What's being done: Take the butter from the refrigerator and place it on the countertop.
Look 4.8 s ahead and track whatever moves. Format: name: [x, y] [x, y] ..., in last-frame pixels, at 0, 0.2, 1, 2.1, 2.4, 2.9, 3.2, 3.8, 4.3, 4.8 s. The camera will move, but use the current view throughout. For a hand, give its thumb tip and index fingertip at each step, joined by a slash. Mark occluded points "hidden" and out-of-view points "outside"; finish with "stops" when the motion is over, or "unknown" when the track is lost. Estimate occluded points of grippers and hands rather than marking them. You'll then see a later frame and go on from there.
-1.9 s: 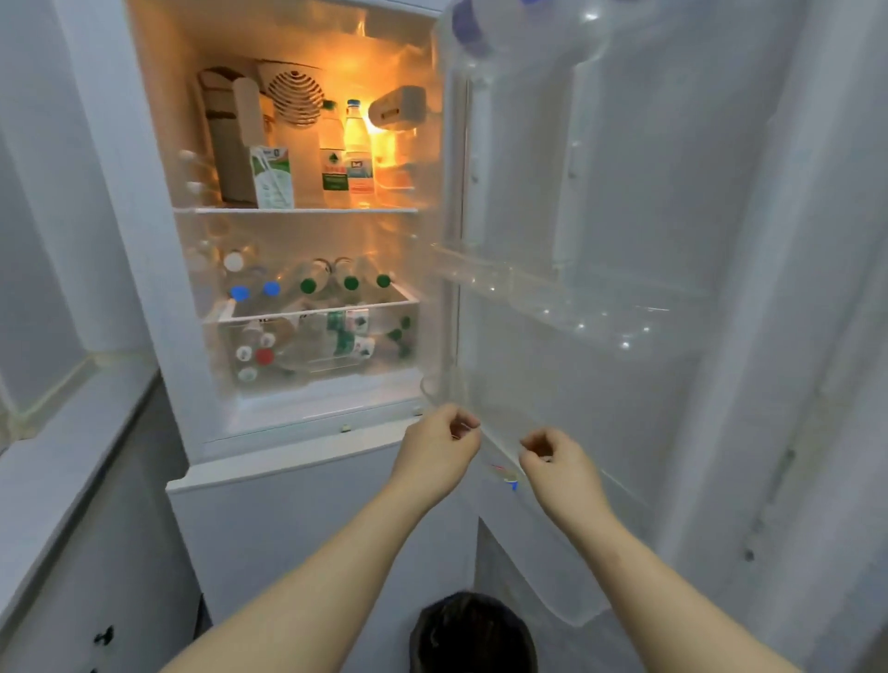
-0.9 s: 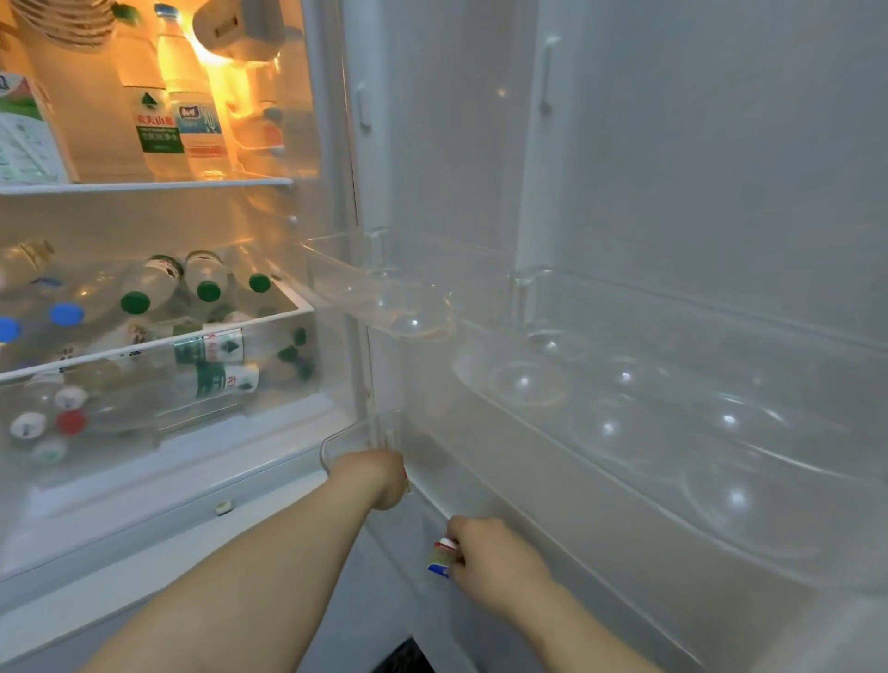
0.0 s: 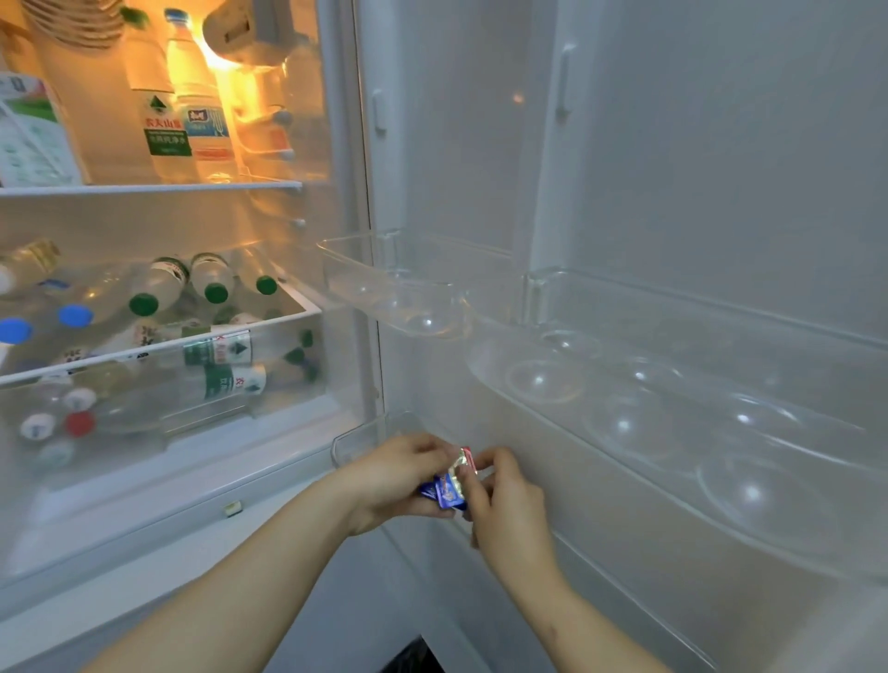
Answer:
white refrigerator door: [624, 319] [624, 319] outside hidden outside outside outside outside hidden hidden
blue and gold butter packet: [455, 480] [442, 481] outside hidden hidden outside outside hidden hidden hidden
blue and gold butter packet: [429, 490] [418, 475] outside hidden hidden outside outside hidden hidden hidden
left hand: [461, 451]/[468, 460] [444, 471]/[451, 463] outside unknown

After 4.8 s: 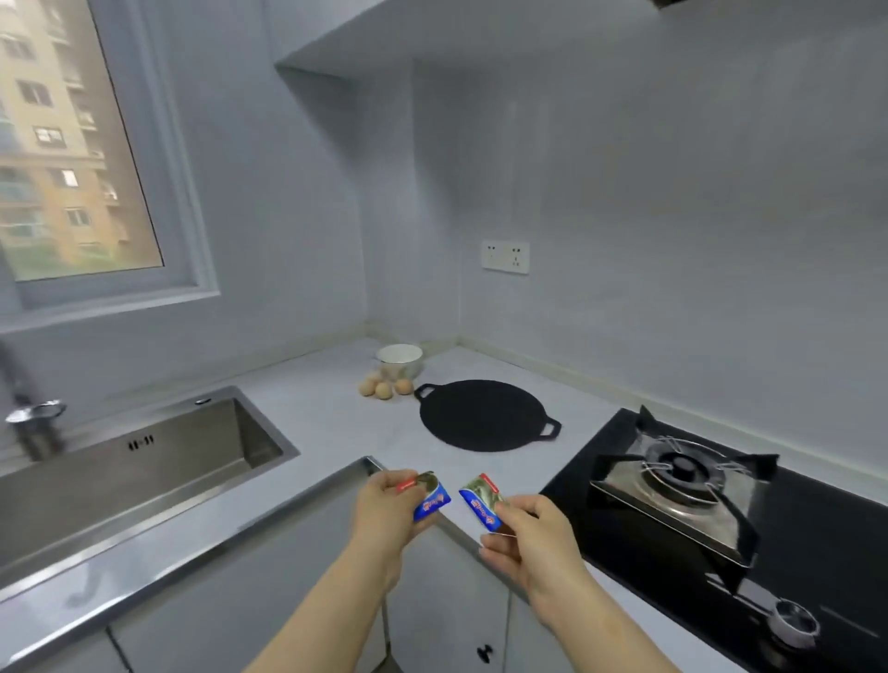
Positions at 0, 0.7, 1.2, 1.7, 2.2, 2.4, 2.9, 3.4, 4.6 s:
blue and gold butter packet: [483, 502] [395, 416] stops
blue and gold butter packet: [426, 495] [347, 398] [354, 392] [363, 394] [363, 395] [363, 395] hidden hidden hidden
white bowl with spoon: [400, 361] [400, 361] [400, 361] [400, 361] [400, 361] [400, 361] [400, 365] [425, 358] [453, 342]
left hand: [422, 484]/[417, 479] [342, 405]/[339, 399] [358, 394]/[351, 401] [360, 396]/[354, 394] [365, 339]/[367, 335] [371, 321]/[373, 320] [378, 349]/[375, 347] [400, 345]/[404, 343] [417, 337]/[421, 343]
right hand: [492, 505]/[492, 509] [401, 413]/[402, 415] [387, 409]/[387, 410] [396, 409]/[396, 411] [421, 376]/[416, 377] [426, 363]/[421, 361] [414, 352]/[422, 353] [439, 355]/[435, 353] [466, 350]/[463, 349]

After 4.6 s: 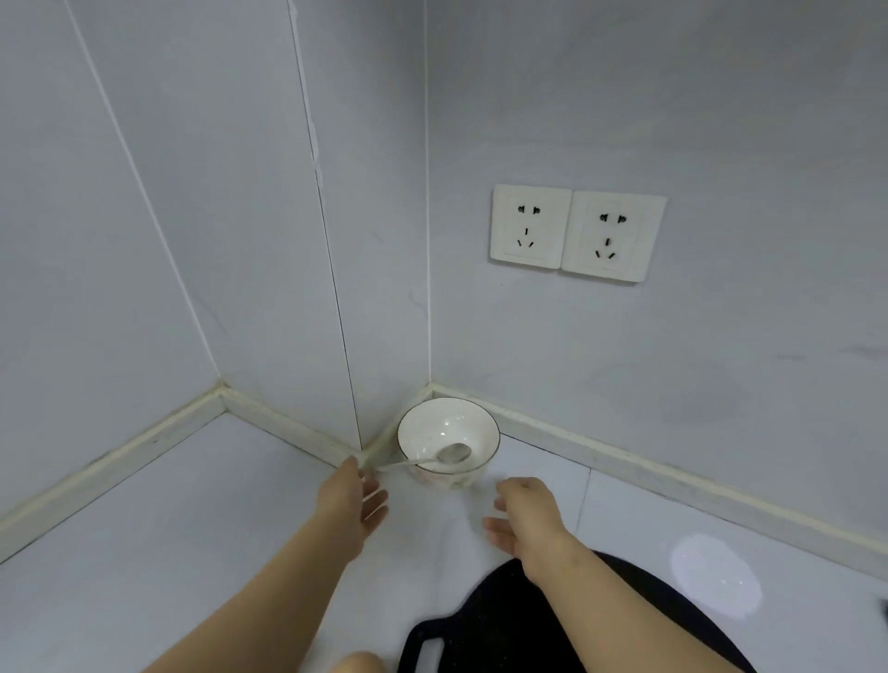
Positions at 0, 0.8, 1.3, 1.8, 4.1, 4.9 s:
black round griddle pan: [569, 631] [569, 631] outside outside [626, 619] [653, 646]
left hand: [362, 457]/[373, 470] [423, 620]/[429, 596] [502, 651]/[498, 638] [486, 577]/[493, 589] [529, 641]/[521, 637] [514, 553]/[507, 556]
right hand: [500, 489]/[494, 487] outside outside/[627, 670] outside/[634, 672] outside outside

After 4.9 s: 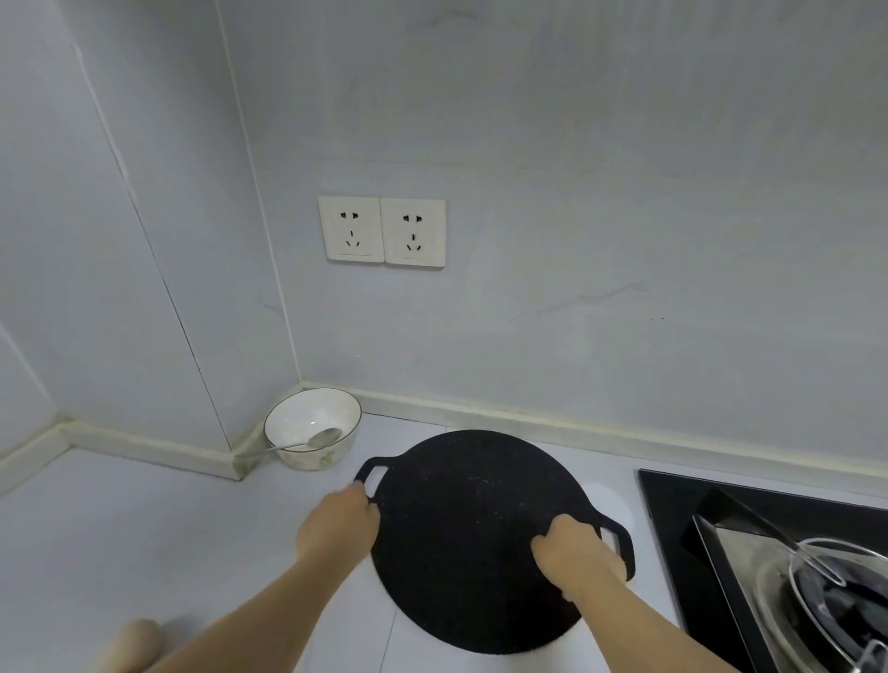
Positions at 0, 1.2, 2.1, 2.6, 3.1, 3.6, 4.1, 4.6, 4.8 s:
black round griddle pan: [486, 540] [494, 531] [502, 536] [507, 529] stops
pale egg: [133, 647] hidden hidden hidden [153, 638] [222, 541] [268, 516] stops
brown egg: [235, 634] [235, 634] [235, 634] [235, 634] [227, 637] [284, 538] [302, 516] stops
left hand: [366, 495]/[364, 501] [320, 437]/[315, 429] [316, 454]/[317, 446] [215, 543]/[229, 505] [133, 650]/[161, 598] [225, 546]/[221, 510] [265, 520]/[268, 485] [254, 516]/[272, 478] [257, 520]/[270, 476]
right hand: [538, 534]/[539, 545] [371, 582]/[388, 503] [384, 578]/[388, 502] [279, 581]/[282, 534] [216, 660]/[208, 610] [270, 553]/[275, 528] [287, 522]/[298, 503] [291, 522]/[294, 497] [284, 528]/[297, 487]

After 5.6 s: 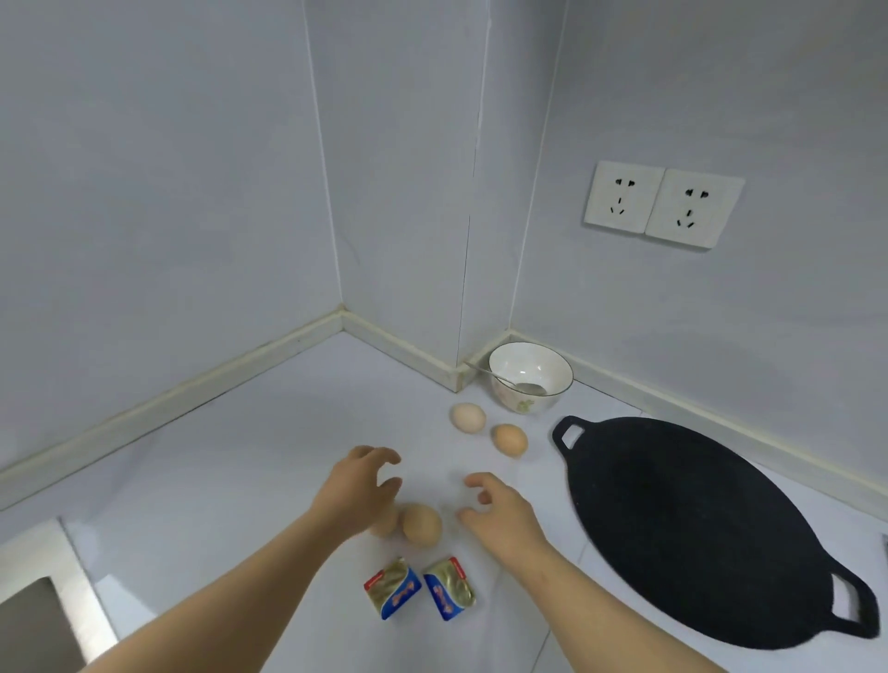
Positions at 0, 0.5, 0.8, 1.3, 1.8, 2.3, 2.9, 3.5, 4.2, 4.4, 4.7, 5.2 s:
tan egg: [384, 519] [387, 516] [389, 513] [398, 489] [451, 452] [455, 448] [465, 441] [473, 437] stops
light brown egg: [420, 525] [419, 523] [417, 521] [450, 506] [508, 470] [505, 471] [501, 467] [499, 461] stops
left hand: [399, 471]/[400, 450] [384, 524]/[389, 475] [386, 517]/[391, 474] [402, 497]/[401, 457] [446, 464]/[447, 429] [448, 450]/[457, 424] [454, 438]/[473, 415] [470, 436]/[492, 417] [485, 437]/[490, 423] [483, 437]/[490, 418] [460, 441]/[474, 404] [460, 443]/[470, 406]
right hand: [458, 502]/[459, 470] [406, 535]/[421, 504] [406, 520]/[423, 503] [438, 511]/[458, 503] [495, 474]/[513, 463] [495, 474]/[509, 460] [493, 467]/[504, 442] [490, 467]/[494, 440] [492, 458]/[499, 432] [493, 456]/[500, 431] [495, 460]/[501, 434] [500, 465]/[507, 429]

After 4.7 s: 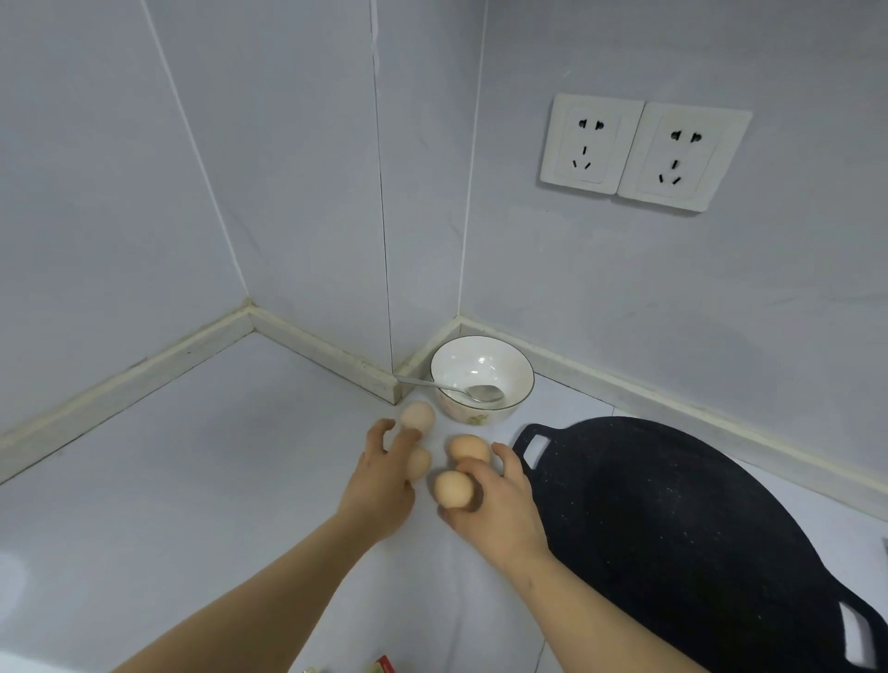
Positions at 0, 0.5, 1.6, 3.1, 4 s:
blue and gold butter packet: [380, 666] [380, 666] [406, 670] [459, 552] [455, 536]
blue and gold butter packet: outside outside outside [392, 528] [392, 515]
left hand: [396, 475]/[414, 423] [396, 480]/[409, 427] [296, 659]/[298, 663] [380, 536]/[398, 500] [393, 595]/[409, 541]
right hand: [440, 501]/[448, 462] [446, 509]/[454, 457] outside/[394, 645] [465, 564]/[463, 572] [445, 562]/[462, 547]

